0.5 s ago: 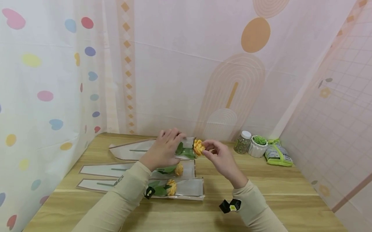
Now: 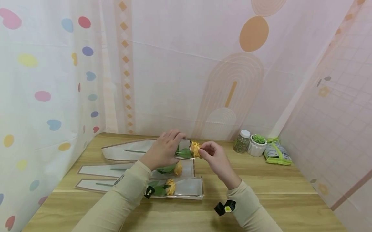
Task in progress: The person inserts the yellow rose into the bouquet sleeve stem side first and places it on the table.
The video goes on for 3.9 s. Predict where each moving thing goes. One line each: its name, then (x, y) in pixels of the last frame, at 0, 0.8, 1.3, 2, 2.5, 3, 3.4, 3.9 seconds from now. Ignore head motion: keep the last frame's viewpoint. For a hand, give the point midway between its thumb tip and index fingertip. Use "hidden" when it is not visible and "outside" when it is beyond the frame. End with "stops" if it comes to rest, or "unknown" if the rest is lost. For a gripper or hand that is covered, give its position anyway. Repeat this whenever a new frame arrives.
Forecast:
yellow rose: (194, 150) (189, 150) (188, 148) (187, 146) (185, 147) (179, 149) (178, 148) (183, 141)
clear bouquet sleeve with brown trim: (144, 149) (143, 146) (143, 147) (141, 150) (141, 149) (141, 148) (145, 146) (157, 141)
left hand: (175, 148) (174, 147) (175, 146) (175, 145) (171, 143) (171, 144) (169, 144) (149, 141)
right hand: (191, 149) (187, 152) (181, 152) (183, 153) (185, 151) (185, 151) (191, 148) (195, 142)

